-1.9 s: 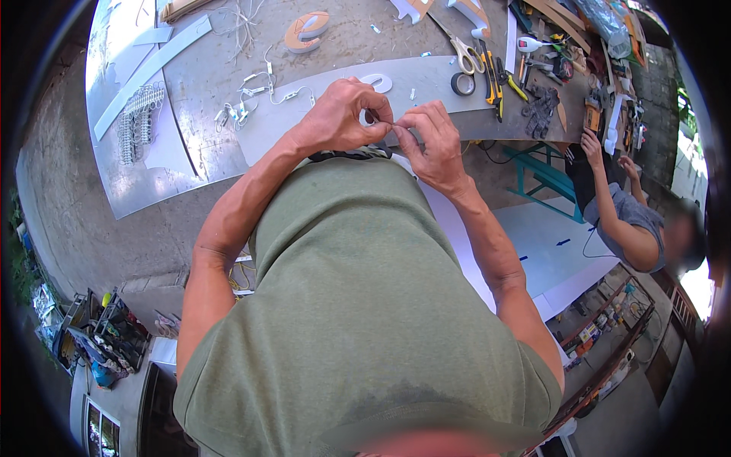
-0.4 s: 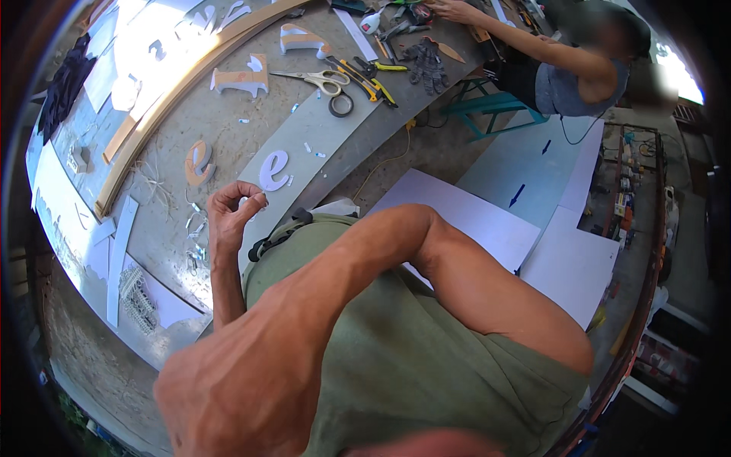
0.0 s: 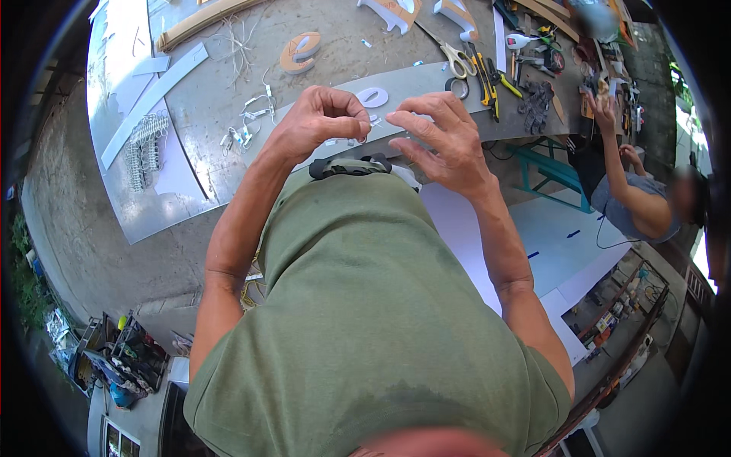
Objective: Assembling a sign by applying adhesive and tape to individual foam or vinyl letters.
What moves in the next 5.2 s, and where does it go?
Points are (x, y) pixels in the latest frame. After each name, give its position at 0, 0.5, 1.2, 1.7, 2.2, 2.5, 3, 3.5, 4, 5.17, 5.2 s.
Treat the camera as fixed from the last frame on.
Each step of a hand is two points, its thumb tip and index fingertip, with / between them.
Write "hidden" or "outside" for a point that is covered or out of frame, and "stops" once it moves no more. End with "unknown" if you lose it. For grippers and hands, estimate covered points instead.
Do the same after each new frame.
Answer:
white wired LED module string: (359, 137) (368, 146) (382, 136) (384, 142) (390, 145) (387, 144) (387, 143) (382, 145) (374, 147) (382, 148) (383, 148)
left hand: (360, 130)/(364, 127) (373, 143)/(377, 141) (376, 137)/(375, 135) (377, 146)/(375, 144) (380, 144)/(378, 140) (378, 145)/(377, 143) (378, 145)/(377, 141) (377, 148)/(378, 148) (375, 144)/(374, 143) (377, 146)/(380, 146) (379, 146)/(380, 144)
right hand: (399, 137)/(396, 114) (396, 144)/(397, 135) (397, 145)/(401, 126) (402, 150)/(397, 139) (398, 147)/(396, 139) (396, 150)/(397, 134) (394, 150)/(393, 149) (395, 152)/(394, 141) (396, 144)/(395, 130) (395, 151)/(398, 145) (394, 151)/(399, 145)

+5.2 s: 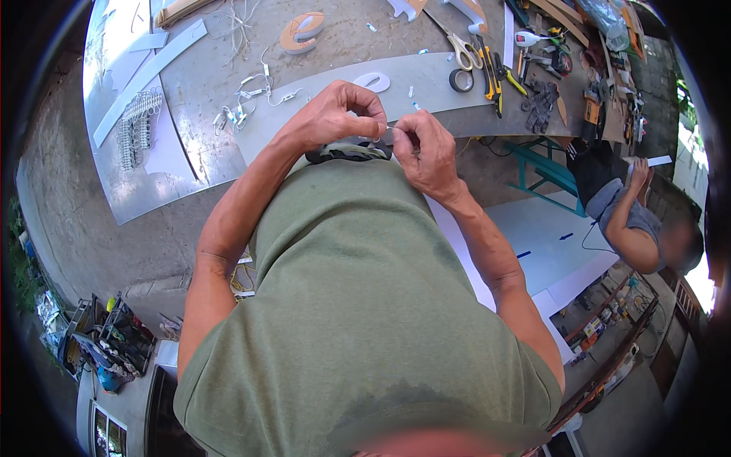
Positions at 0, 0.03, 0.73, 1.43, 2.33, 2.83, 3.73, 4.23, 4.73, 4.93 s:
white wired LED module string: (382, 134) (383, 133) (377, 132) (370, 129) (366, 130) (369, 132) (370, 136) (372, 137) (385, 125) (384, 119)
left hand: (377, 131)/(379, 131) (379, 131)/(380, 129) (375, 130)/(378, 129) (371, 126)/(370, 124) (373, 125)/(374, 124) (374, 127)/(377, 126) (373, 128)/(377, 126) (370, 130)/(379, 129) (383, 122)/(384, 120) (379, 116)/(380, 115)
right hand: (395, 137)/(399, 131) (394, 137)/(400, 132) (395, 134)/(398, 120) (393, 129)/(397, 114) (396, 125)/(398, 114) (399, 129)/(399, 121) (397, 121)/(387, 116) (390, 129)/(387, 121) (395, 117)/(395, 116) (401, 108)/(398, 104)

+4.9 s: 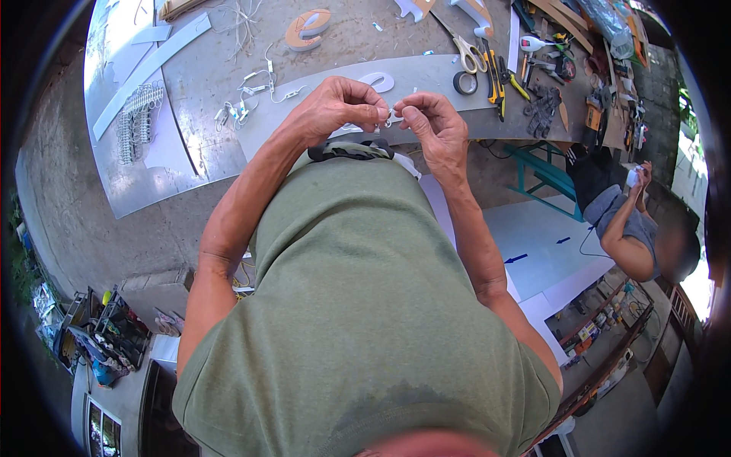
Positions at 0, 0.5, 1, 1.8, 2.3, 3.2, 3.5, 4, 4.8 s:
white wired LED module string: (388, 120) (382, 126) (382, 119) (377, 118) (365, 109) (359, 111) (362, 109) (343, 102) (340, 130)
left hand: (384, 117)/(385, 116) (384, 114)/(389, 108) (379, 112)/(380, 99) (373, 113)/(377, 98) (361, 97)/(360, 86) (359, 115)/(357, 115) (358, 119)/(357, 118) (353, 111)/(355, 93) (295, 95)/(297, 96)
right hand: (405, 109)/(402, 106) (391, 114)/(397, 102) (394, 108)/(399, 96) (386, 116)/(386, 104) (389, 118)/(388, 108) (376, 114)/(381, 109) (382, 111)/(388, 107) (369, 111)/(373, 104) (443, 93)/(457, 90)

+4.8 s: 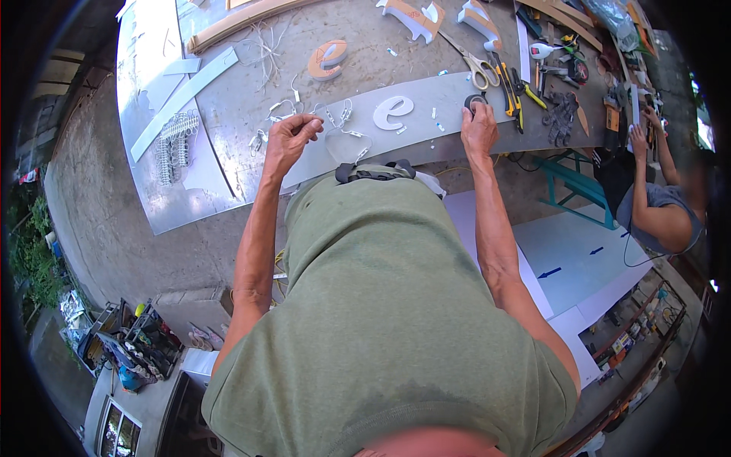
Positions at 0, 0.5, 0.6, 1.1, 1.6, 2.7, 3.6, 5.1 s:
black electrical tape roll: (475, 105) (422, 122) (415, 123) (385, 118) (378, 131) (372, 151) (379, 149) (343, 140)
cream-handled scissors: (472, 62) (472, 62) (472, 62) (472, 62) (472, 62) (472, 62) (472, 62) (425, 159)
left hand: (320, 123)/(322, 123) (390, 116)/(407, 111) (395, 122)/(412, 118) (391, 137)/(381, 127) (391, 146)/(373, 141) (392, 178)/(390, 148) (404, 177)/(415, 128) (360, 170)/(379, 68)
right hand: (460, 110)/(473, 105) (448, 136)/(429, 127) (441, 135)/(422, 126) (399, 121)/(400, 109) (406, 124)/(411, 123) (415, 133)/(418, 135) (416, 97)/(419, 113) (443, 199)/(435, 174)

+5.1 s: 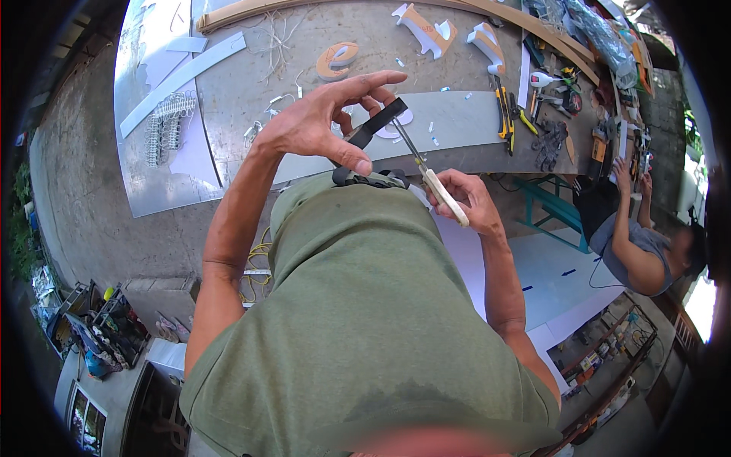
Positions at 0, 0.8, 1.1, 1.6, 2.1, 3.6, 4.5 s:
white wired LED module string: (383, 117) (383, 117) (383, 117) (383, 117) (383, 117) (383, 117) (360, 125)
black electrical tape roll: (353, 143) (359, 146) (360, 147) (363, 151) hidden (436, 113) (436, 113)
cream-handled scissors: (426, 171) (421, 167) (420, 165) (419, 175) (475, 114) stops
small piece of black tape: hidden hidden hidden (407, 122) hidden (390, 143) (381, 140)
left hand: (368, 174)/(398, 77) (375, 176)/(402, 82) (375, 178)/(402, 84) (375, 179)/(402, 93) (450, 130)/(459, 71) (326, 115)/(334, 104) (328, 136)/(328, 125)
right hand: (436, 212)/(430, 187) (426, 199)/(424, 183) (425, 199)/(423, 183) (426, 199)/(424, 179) (476, 132)/(484, 129) (397, 144)/(393, 143) (387, 142)/(384, 142)

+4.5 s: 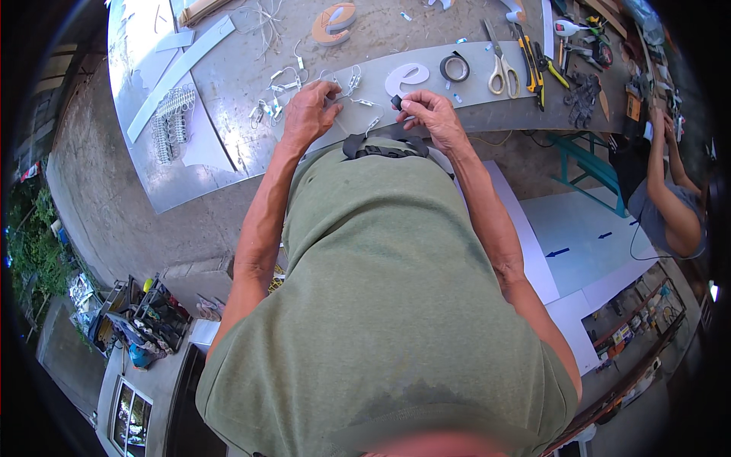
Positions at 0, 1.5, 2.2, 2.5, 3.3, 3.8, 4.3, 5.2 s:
white wired LED module string: (353, 94) (353, 100) (364, 84) (378, 81) (392, 80) (389, 80) (384, 76) (382, 75)
small piece of black tape: (396, 102) (383, 98) (389, 77) (405, 73) (402, 110) (397, 118) (393, 114) (392, 113)
left hand: (339, 104)/(337, 93) (365, 107)/(366, 103) (380, 110)/(377, 100) (385, 111)/(381, 97) (389, 117)/(384, 112) stops
right hand: (403, 103)/(400, 103) (393, 99)/(389, 97) (397, 76)/(393, 77) (412, 74)/(407, 74) (411, 110)/(407, 110) (405, 119)/(403, 121) (399, 113)/(399, 115) (399, 111)/(395, 111)

